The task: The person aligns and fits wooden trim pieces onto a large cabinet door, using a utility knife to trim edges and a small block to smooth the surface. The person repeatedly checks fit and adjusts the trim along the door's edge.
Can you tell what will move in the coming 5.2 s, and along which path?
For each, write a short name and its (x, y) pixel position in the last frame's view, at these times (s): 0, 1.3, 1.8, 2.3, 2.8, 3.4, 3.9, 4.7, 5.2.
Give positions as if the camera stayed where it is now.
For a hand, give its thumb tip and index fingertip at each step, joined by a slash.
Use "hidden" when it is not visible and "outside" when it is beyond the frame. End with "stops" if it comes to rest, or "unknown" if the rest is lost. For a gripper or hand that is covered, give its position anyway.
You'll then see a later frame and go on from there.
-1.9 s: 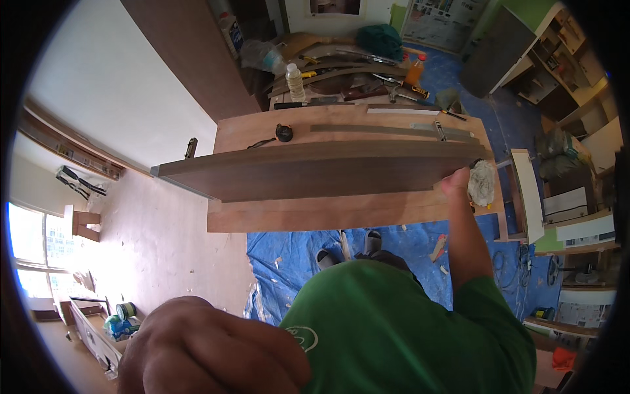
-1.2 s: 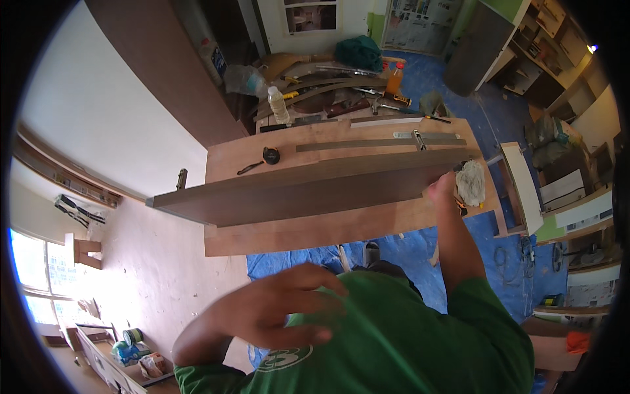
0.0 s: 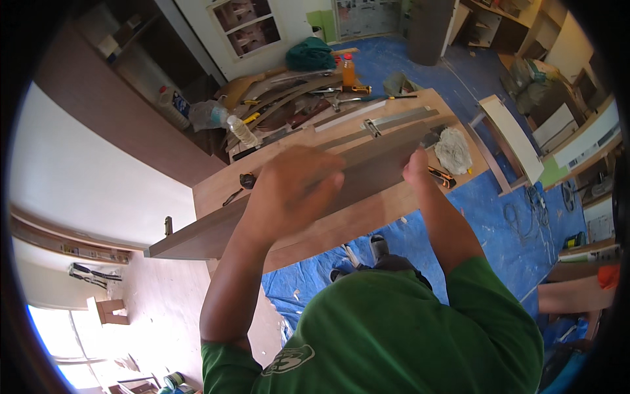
brown wooden cabinet door: (315, 195) (372, 165) (386, 158) (395, 156) (393, 158) stops
black and orange utility knife: (441, 176) (436, 170) (425, 192) (422, 191) (421, 190) (427, 190) (423, 191) stops
left hand: (339, 181)/(335, 163) (360, 167)/(374, 130) (369, 167)/(382, 132) (388, 153)/(398, 123) (385, 154)/(394, 127) (391, 152)/(400, 123) stops
right hand: (412, 139)/(404, 135) (427, 192)/(430, 181) (410, 211)/(407, 198) stops

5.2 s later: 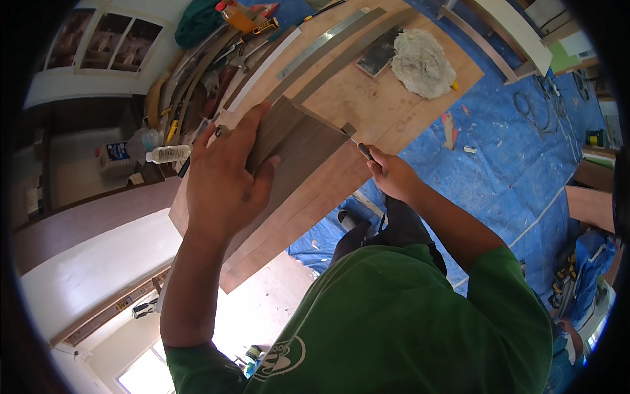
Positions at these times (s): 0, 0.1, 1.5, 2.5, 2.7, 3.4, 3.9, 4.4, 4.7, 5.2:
brown wooden cabinet door: (270, 175) (270, 174) (274, 177) (275, 173) (276, 176) (287, 184) (285, 190) (269, 185) (276, 179) (284, 175)
black and orange utility knife: (368, 155) (368, 155) (379, 170) (376, 168) (381, 169) (363, 158) (357, 150) (367, 157) (368, 159) (364, 155)
right hand: (370, 164)/(366, 149) (371, 166)/(368, 153) (382, 180)/(378, 162) (379, 179)/(375, 164) (383, 178)/(379, 162) (358, 170)/(351, 152) (361, 162)/(360, 152) (361, 165)/(357, 153) (372, 170)/(371, 155) (369, 165)/(364, 150)

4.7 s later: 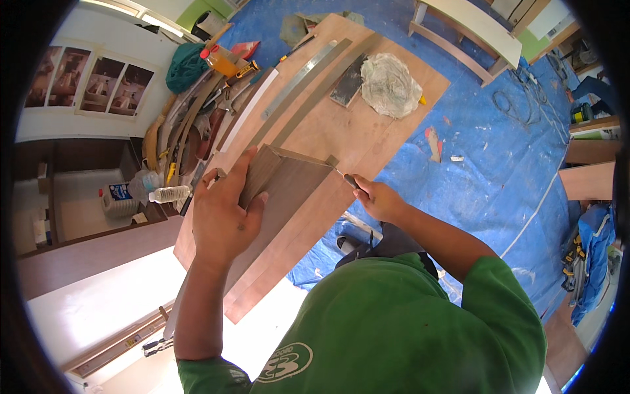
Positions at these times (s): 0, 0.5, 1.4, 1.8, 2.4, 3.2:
brown wooden cabinet door: (264, 207) (269, 203) (252, 214) (266, 212) (265, 229) (268, 219)
black and orange utility knife: (353, 183) (349, 179) (362, 192) (371, 188) (350, 130) (361, 135)
left hand: (258, 196)/(251, 146) (256, 196)/(250, 145) (259, 195)/(251, 146) (267, 191)/(260, 141) (253, 202)/(245, 152) (261, 223)/(252, 180)
right hand: (356, 193)/(354, 179) (352, 188)/(347, 176) (365, 198)/(361, 185) (371, 196)/(360, 182) (347, 143)/(344, 125) (327, 162)/(323, 161)

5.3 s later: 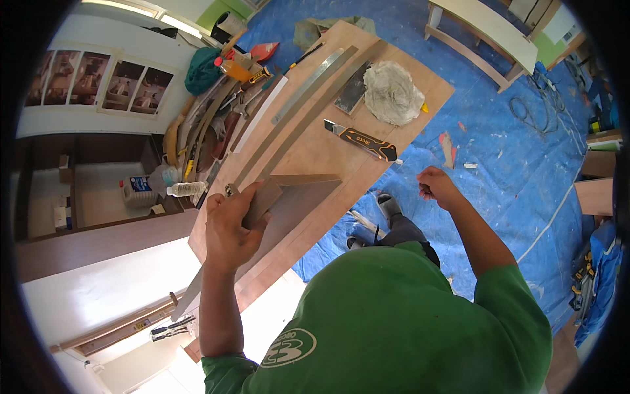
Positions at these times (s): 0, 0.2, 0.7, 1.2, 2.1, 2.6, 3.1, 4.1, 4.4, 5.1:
brown wooden cabinet door: (264, 222) (266, 215) (263, 218) (249, 226) (228, 240) (223, 273) (232, 260) (239, 262) (201, 289) (221, 274)
black and orange utility knife: (364, 142) (364, 142) (364, 142) (364, 142) (333, 54) (331, 59) (328, 55) stops
left hand: (265, 218)/(259, 182) (266, 217)/(258, 180) (266, 215)/(262, 176) (272, 214)/(263, 174) (283, 210)/(268, 170) (298, 206)/(271, 172) (293, 196)/(267, 171) (168, 314)/(167, 308) (169, 306)/(174, 294) (177, 285)/(175, 280)
right hand: (418, 176)/(421, 180) (414, 182)/(416, 183) (444, 161)/(442, 157) (401, 144)/(405, 129) (357, 56)/(344, 46) (351, 50)/(336, 39) (340, 161)/(326, 147) (277, 204)/(282, 158) (257, 212)/(271, 172) (275, 146)/(280, 144)

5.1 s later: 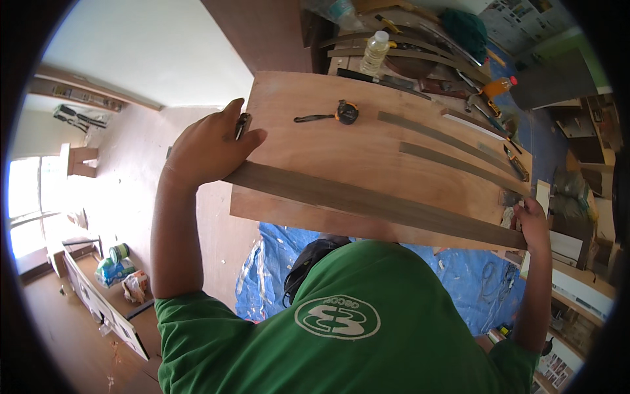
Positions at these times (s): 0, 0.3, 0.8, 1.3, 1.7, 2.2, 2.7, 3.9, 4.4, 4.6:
brown wooden cabinet door: (364, 204) (379, 207) (402, 221) (413, 221) (416, 218) (402, 200) (365, 185) (383, 196) (390, 172) (379, 190)
left hand: (254, 129)/(237, 111) (247, 129)/(239, 121) (226, 125)/(228, 116) (212, 114)/(210, 98) (185, 131)/(177, 123) (178, 123)/(183, 110) (208, 154)/(199, 136) (198, 158)/(179, 130) (229, 126)/(218, 131) (244, 141)/(225, 154)
right hand: (516, 205)/(516, 207) (516, 203)/(514, 206) (523, 206)/(521, 209) (537, 213)/(539, 210) (543, 219)/(544, 219) (554, 221)/(545, 215) (565, 233)/(555, 211) (503, 234)/(511, 223) (514, 200)/(513, 196) (497, 203)/(495, 202)

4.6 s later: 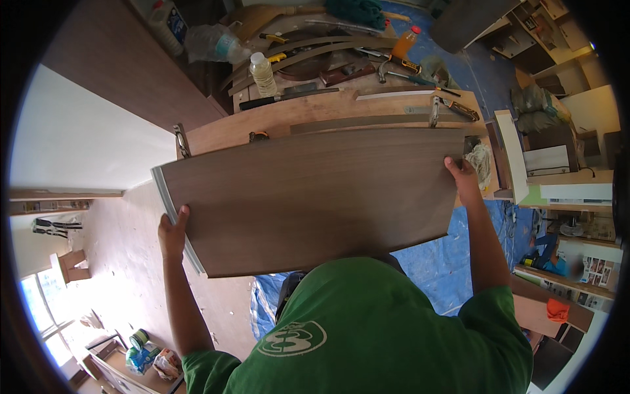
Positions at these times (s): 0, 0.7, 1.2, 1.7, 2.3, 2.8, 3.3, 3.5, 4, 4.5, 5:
brown wooden cabinet door: (320, 199) (329, 205) (324, 205) (318, 205) (332, 195) stops
black and orange tape measure: (259, 137) (259, 137) (259, 137) (259, 137) (260, 143) (304, 100) (310, 98) stops
left hand: (185, 206)/(177, 222) (217, 213)/(200, 222) (223, 213)/(204, 228) (214, 214)/(199, 229) (265, 155)/(254, 132) (300, 113)/(301, 92) (387, 226)/(388, 219) (437, 292)/(432, 290) (559, 343)/(564, 330) (459, 159)/(456, 151) (405, 157)/(384, 147)
right hand: (447, 157)/(447, 157) (426, 161)/(437, 164) (424, 155)/(440, 161) (418, 154)/(436, 161) (455, 197)/(467, 187) (435, 295)/(445, 292) (426, 296)/(428, 296) (435, 292)/(433, 294) (455, 288)/(452, 290) (472, 272)/(469, 275) (488, 164)/(486, 167)

